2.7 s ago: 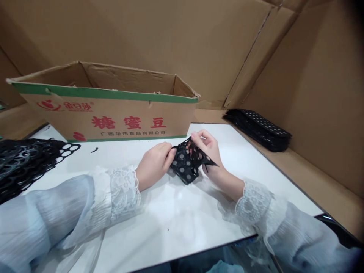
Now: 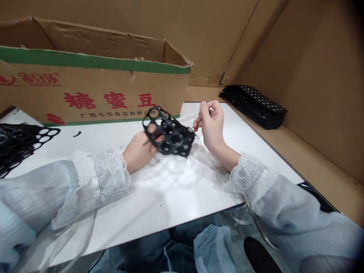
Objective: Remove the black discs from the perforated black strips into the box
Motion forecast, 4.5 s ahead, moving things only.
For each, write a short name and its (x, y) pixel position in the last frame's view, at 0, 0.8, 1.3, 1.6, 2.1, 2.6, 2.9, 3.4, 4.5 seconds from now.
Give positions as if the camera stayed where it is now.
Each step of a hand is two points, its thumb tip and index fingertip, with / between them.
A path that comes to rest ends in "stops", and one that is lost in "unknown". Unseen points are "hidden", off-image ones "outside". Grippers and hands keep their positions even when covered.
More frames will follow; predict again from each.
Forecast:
black perforated strip: (170, 134) (157, 161) (160, 161) (163, 149) (158, 156) (148, 148) (163, 153) (157, 153) (172, 148)
left hand: (157, 132)/(157, 133) (160, 142)/(163, 133) (157, 144)/(160, 136) (162, 138)/(167, 145) (156, 137)/(163, 127) (160, 135)/(159, 131) (164, 142)/(159, 141) (164, 138)/(163, 142) (160, 145)/(163, 146)
right hand: (198, 107)/(195, 117) (173, 126)/(175, 137) (166, 140)/(168, 140) (181, 122)/(188, 126) (181, 130)/(176, 133) (175, 145)/(172, 139) (182, 139)/(171, 130) (183, 131)/(176, 137) (209, 103)/(200, 114)

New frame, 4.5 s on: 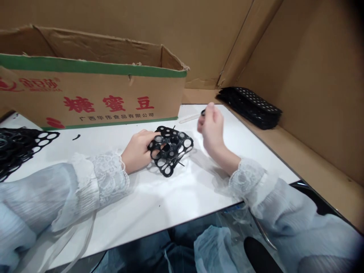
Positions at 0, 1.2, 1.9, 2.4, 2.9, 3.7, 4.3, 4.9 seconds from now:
black perforated strip: (170, 149) (170, 159) (168, 154) (166, 155) (165, 147) (167, 146) (176, 166) (174, 174)
bunch of small black discs: (203, 113) hidden hidden hidden (189, 127) hidden hidden hidden
left hand: (159, 146)/(161, 147) (158, 149)/(166, 147) (155, 144)/(166, 137) (160, 147)/(164, 145) (157, 140)/(166, 133) (165, 143)/(163, 141) (166, 155)/(165, 151) (168, 176)/(155, 159)
right hand: (205, 105)/(197, 115) (165, 149)/(167, 147) (178, 131)/(172, 131) (171, 135)/(174, 139) (183, 122)/(181, 128) (170, 137)/(173, 146) (175, 131)/(178, 143) (167, 164)/(164, 154)

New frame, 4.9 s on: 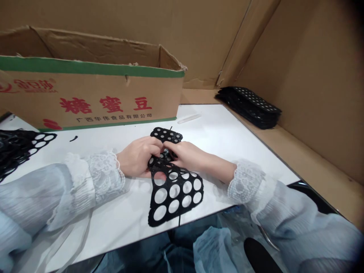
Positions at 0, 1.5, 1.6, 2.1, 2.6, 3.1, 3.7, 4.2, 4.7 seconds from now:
black perforated strip: (172, 174) (164, 166) (162, 173) (163, 168) (161, 147) (175, 169) (167, 178) (183, 162) (175, 174)
right hand: (165, 164)/(163, 154) (163, 158)/(166, 164) (162, 158)/(164, 164) (165, 147)/(167, 148) (178, 128)/(180, 133) (189, 115)/(192, 121) (166, 143)/(164, 145) (191, 114)/(194, 123) (168, 137)/(168, 144)

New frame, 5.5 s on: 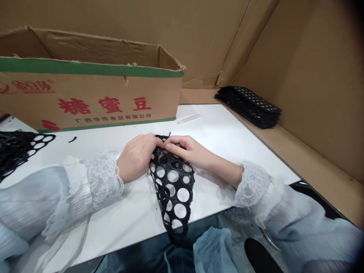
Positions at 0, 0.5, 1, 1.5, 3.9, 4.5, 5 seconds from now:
black perforated strip: (172, 180) (157, 176) (168, 172) (173, 168) (175, 154) (167, 156) (148, 157)
left hand: (157, 151)/(161, 148) (157, 153)/(159, 148) (156, 153)/(159, 152) (156, 151)/(166, 145) (149, 149)/(159, 145) (152, 149)/(154, 145) (160, 150)/(153, 149)
right hand: (166, 146)/(164, 152) (173, 133)/(178, 138) (170, 138)/(170, 146) (168, 146)/(172, 152) unknown

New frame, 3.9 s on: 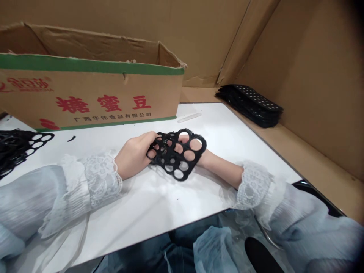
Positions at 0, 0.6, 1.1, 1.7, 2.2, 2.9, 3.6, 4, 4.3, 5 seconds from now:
black perforated strip: (175, 153) (167, 155) (148, 156) (147, 155) (176, 166) (174, 170) (172, 161) (173, 163) stops
left hand: (149, 148)/(159, 144) (151, 148)/(154, 144) (160, 149)/(153, 148) (158, 149)/(153, 148) (155, 152)/(160, 146) (154, 153)/(161, 150) (160, 158)/(168, 143) (159, 154)/(162, 154) (155, 153)/(163, 149) (158, 154)/(170, 144)

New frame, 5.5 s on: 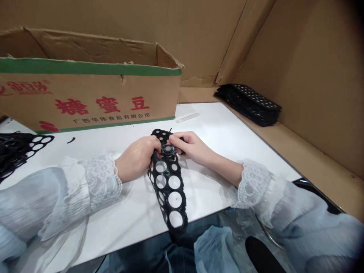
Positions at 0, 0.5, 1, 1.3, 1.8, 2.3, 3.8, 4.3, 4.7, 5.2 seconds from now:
black perforated strip: (168, 176) (163, 179) (165, 171) (166, 158) (168, 178) (168, 178) (171, 165) (171, 174) (173, 184) (172, 154)
bunch of small black discs: hidden hidden (181, 142) (186, 133) (187, 130) (181, 140) hidden (178, 152) hidden hidden
left hand: (156, 154)/(161, 152) (159, 153)/(160, 156) (159, 153)/(159, 151) (153, 155)/(159, 147) (159, 159)/(159, 158) (161, 163)/(163, 162) (159, 154)/(158, 153) (161, 156)/(159, 160) (159, 159)/(158, 164) (152, 149)/(154, 148)
right hand: (170, 137)/(170, 149) (166, 148)/(167, 154) (169, 141)/(171, 144) (176, 127)/(177, 133) (180, 124)/(180, 129) (168, 137)/(175, 150) (168, 159)/(170, 155) (166, 160)/(175, 158) (183, 122)/(187, 132) (171, 148)/(175, 153)

